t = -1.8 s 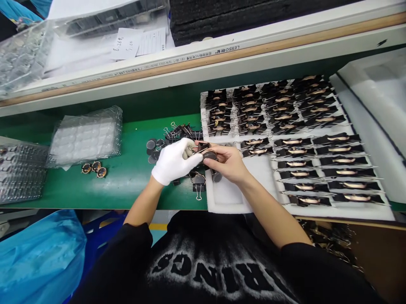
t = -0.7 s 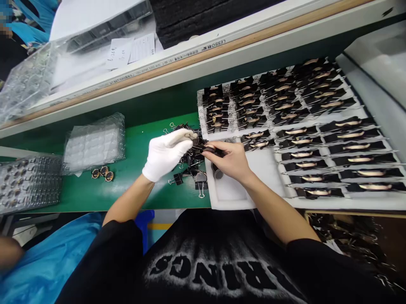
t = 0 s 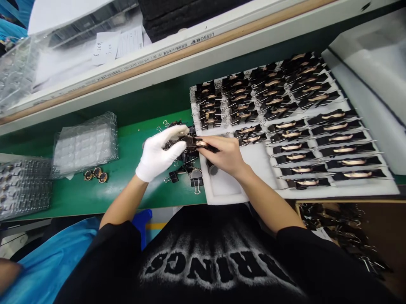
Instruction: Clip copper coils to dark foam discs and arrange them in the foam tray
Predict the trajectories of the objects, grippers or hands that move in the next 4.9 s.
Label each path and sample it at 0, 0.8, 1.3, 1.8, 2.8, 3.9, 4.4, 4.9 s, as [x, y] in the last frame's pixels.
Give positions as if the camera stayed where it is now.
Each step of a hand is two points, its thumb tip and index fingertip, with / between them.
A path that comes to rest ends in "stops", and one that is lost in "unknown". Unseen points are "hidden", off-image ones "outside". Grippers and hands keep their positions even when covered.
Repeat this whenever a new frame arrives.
copper coil with foam disc and binder clips: [201, 144] [235, 160] [253, 146] [253, 150] [252, 148] [251, 152] stops
copper coil ring: [103, 177] [103, 177] [103, 177] [103, 177] [103, 177] [110, 180] [146, 172] [173, 169]
dark foam disc: hidden hidden hidden hidden hidden hidden [213, 173] [190, 172]
left hand: [186, 143]/[186, 128] [225, 165]/[222, 157] [247, 152]/[238, 145] [241, 157]/[229, 149] [242, 155]/[233, 152] [117, 176]/[109, 177] [143, 172]/[145, 167] [157, 162]/[159, 162]
right hand: [199, 147]/[195, 146] [254, 169]/[274, 154] [254, 179]/[252, 170] [246, 171]/[244, 160] [242, 169]/[249, 153] [211, 175]/[208, 164] [213, 175]/[211, 172] [190, 173]/[188, 171]

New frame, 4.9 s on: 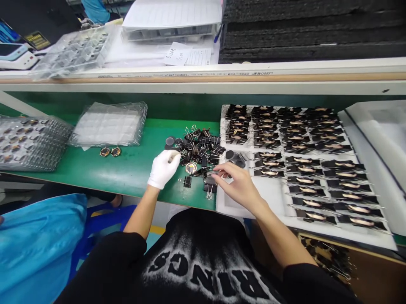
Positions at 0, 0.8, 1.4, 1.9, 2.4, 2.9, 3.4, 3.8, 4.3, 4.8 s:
copper coil ring: [191, 168] [188, 168] [191, 169] [192, 170] [193, 166] [201, 166] [208, 163] [216, 153] [217, 159] [216, 169]
dark foam disc: [214, 173] [206, 165] [202, 166] [203, 166] [202, 168] [207, 166] [208, 163] [216, 153] [216, 162] [216, 171]
black binder clip: hidden hidden hidden hidden hidden hidden hidden hidden [203, 157] [206, 165]
left hand: [179, 157]/[179, 157] [185, 166]/[179, 170] [187, 164]/[180, 164] [190, 167]/[188, 166] [186, 160]/[182, 164] [197, 160]/[202, 161] [178, 140]/[173, 147] [181, 138]/[175, 147] [208, 157]/[200, 154] [202, 169]/[190, 169]
right hand: [214, 175]/[212, 172] [207, 166]/[207, 165] [202, 166]/[203, 166] [205, 165]/[204, 165] [203, 167]/[204, 166] [206, 167]/[205, 159] [209, 164]/[207, 159] [218, 152]/[213, 149] [215, 163]/[212, 160] [214, 173]/[209, 169]

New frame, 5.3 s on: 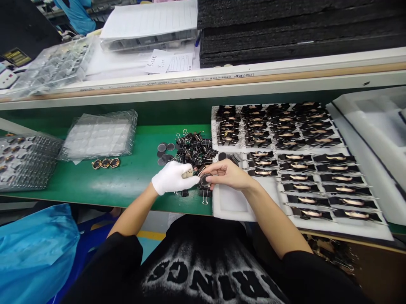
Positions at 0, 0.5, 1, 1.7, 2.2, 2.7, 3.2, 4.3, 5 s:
copper coil ring: [205, 177] [219, 153] [223, 148] [227, 150] [221, 154] [215, 161] [208, 167] [205, 166] [206, 170]
dark foam disc: [206, 179] [219, 152] [223, 148] [227, 149] [220, 154] [213, 160] [206, 167] [205, 167] [205, 172]
black binder clip: [199, 171] [202, 165] [217, 155] [224, 157] [220, 162] [216, 169] [212, 175] hidden hidden
black binder clip: hidden hidden hidden hidden hidden hidden [172, 154] [182, 152] [192, 157]
left hand: [196, 177]/[184, 179] [193, 170]/[187, 178] [208, 165]/[205, 174] [180, 155]/[180, 156] [175, 154]/[172, 158] [174, 147]/[169, 153] [170, 140]/[169, 148] [182, 153]/[185, 147] [196, 166]/[209, 153]
right hand: [206, 181]/[201, 175] [218, 152]/[217, 150] [223, 146]/[221, 148] [228, 143]/[226, 146] [220, 148]/[220, 149] [211, 159]/[208, 158] [204, 166]/[200, 166] [204, 167]/[201, 162] [203, 174]/[199, 169]

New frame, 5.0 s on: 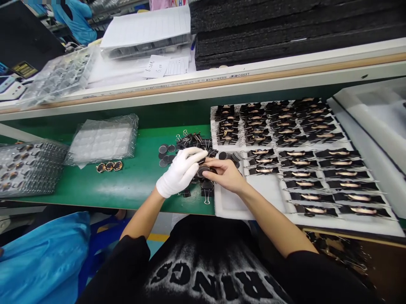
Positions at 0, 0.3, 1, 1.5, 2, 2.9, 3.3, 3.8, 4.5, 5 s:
copper coil ring: [205, 170] [205, 168] [210, 163] [212, 164] [223, 171] [270, 179] [270, 178] [266, 181] stops
copper coil ring: [118, 165] [118, 165] [118, 165] [118, 165] [118, 165] [118, 165] [118, 165] [118, 165] [119, 167] [135, 171]
copper coil ring: [110, 166] [110, 166] [110, 166] [110, 166] [110, 166] [110, 166] [110, 166] [110, 166] [109, 167] [127, 166]
copper coil ring: [101, 168] [101, 168] [101, 168] [101, 168] [101, 168] [101, 168] [101, 168] [101, 168] [116, 168] [127, 169]
dark foam disc: [205, 171] [205, 169] [210, 162] [213, 165] [222, 171] hidden hidden hidden hidden hidden
black binder clip: hidden hidden hidden hidden [234, 173] [282, 180] [281, 178] [276, 181] stops
black binder clip: [191, 157] [196, 159] [196, 162] [200, 162] [213, 170] [260, 179] [258, 180] stops
left hand: [196, 166]/[208, 153] [196, 165]/[195, 152] [186, 157]/[189, 158] [193, 162]/[194, 159] [214, 168]/[216, 162] [266, 183]/[254, 175] [260, 179]/[254, 174] [173, 164]/[174, 157] [117, 166]/[107, 162] [151, 169]/[145, 163]
right hand: [202, 173]/[198, 168] [202, 172]/[200, 168] [208, 164]/[205, 161] [207, 166]/[203, 164] [230, 184]/[242, 158] [283, 203]/[283, 195] [274, 199]/[271, 193] [227, 195]/[221, 188] [198, 184]/[196, 178] [197, 182]/[195, 178]

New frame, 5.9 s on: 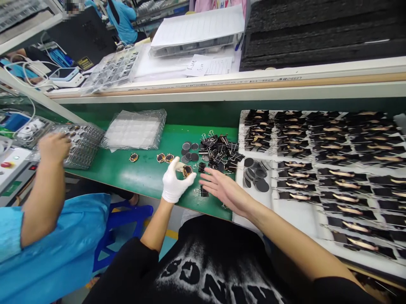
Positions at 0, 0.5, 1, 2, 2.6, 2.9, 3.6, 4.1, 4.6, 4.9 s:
copper coil ring: [187, 171] [229, 162] [225, 165] [234, 168] [231, 176] [230, 177] [237, 169] [259, 160] [233, 173] [231, 173]
dark foam disc: hidden hidden [222, 167] [232, 168] [232, 177] [230, 180] [236, 172] [258, 160] [232, 174] [230, 176]
black binder clip: hidden hidden hidden [205, 153] [217, 173] [218, 173] [226, 174] [257, 170] [233, 184] hidden
black binder clip: hidden hidden hidden hidden hidden hidden hidden hidden [207, 161] [212, 169]
left hand: [194, 173]/[180, 157] [194, 160]/[198, 157] [228, 165]/[223, 161] [203, 149]/[199, 150] [213, 169]/[205, 177] [217, 180]/[201, 178] [219, 177]/[204, 182] [186, 150]/[182, 158] [202, 158]/[196, 171] [215, 174]/[209, 170]
right hand: [212, 172]/[203, 170] [243, 154]/[229, 154] [234, 161]/[224, 158] [233, 169]/[228, 163] [231, 180]/[229, 173] [227, 183]/[224, 177] [233, 171]/[230, 165] [257, 154]/[251, 160] [229, 174]/[223, 173] [227, 176]/[220, 173]

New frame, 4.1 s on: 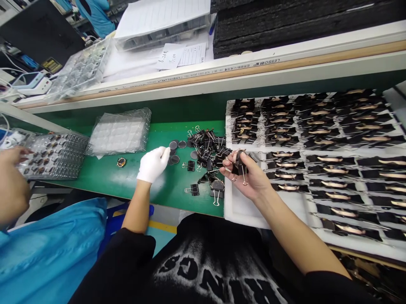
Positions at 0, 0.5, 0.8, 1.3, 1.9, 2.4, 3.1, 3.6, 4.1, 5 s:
copper coil ring: [239, 158] [215, 174] [212, 175] [216, 169] [216, 175] [224, 171] [290, 219] hidden hidden hidden
dark foam disc: [240, 157] [216, 174] [213, 176] [217, 170] [217, 176] [242, 191] [289, 221] hidden hidden hidden
black binder clip: [239, 168] [217, 184] hidden hidden hidden hidden [307, 224] hidden hidden hidden
black binder clip: hidden [192, 161] [197, 170] [203, 165] [207, 173] [214, 174] [275, 212] hidden hidden hidden
left hand: [170, 152]/[169, 159] [186, 159]/[182, 173] [200, 174]/[194, 171] [195, 167]/[196, 163] [200, 171]/[201, 168] [214, 166]/[214, 168] [281, 221]/[273, 219] [285, 203]/[268, 193] [282, 201]/[263, 190] [163, 167]/[151, 153]
right hand: [237, 152]/[234, 157] [212, 175]/[207, 174] [209, 178]/[203, 174] [213, 172]/[208, 169] [212, 178]/[214, 180] [230, 174]/[222, 175] [297, 224]/[297, 208] [349, 224]/[373, 219] [332, 224]/[333, 214] [209, 195]/[205, 188]

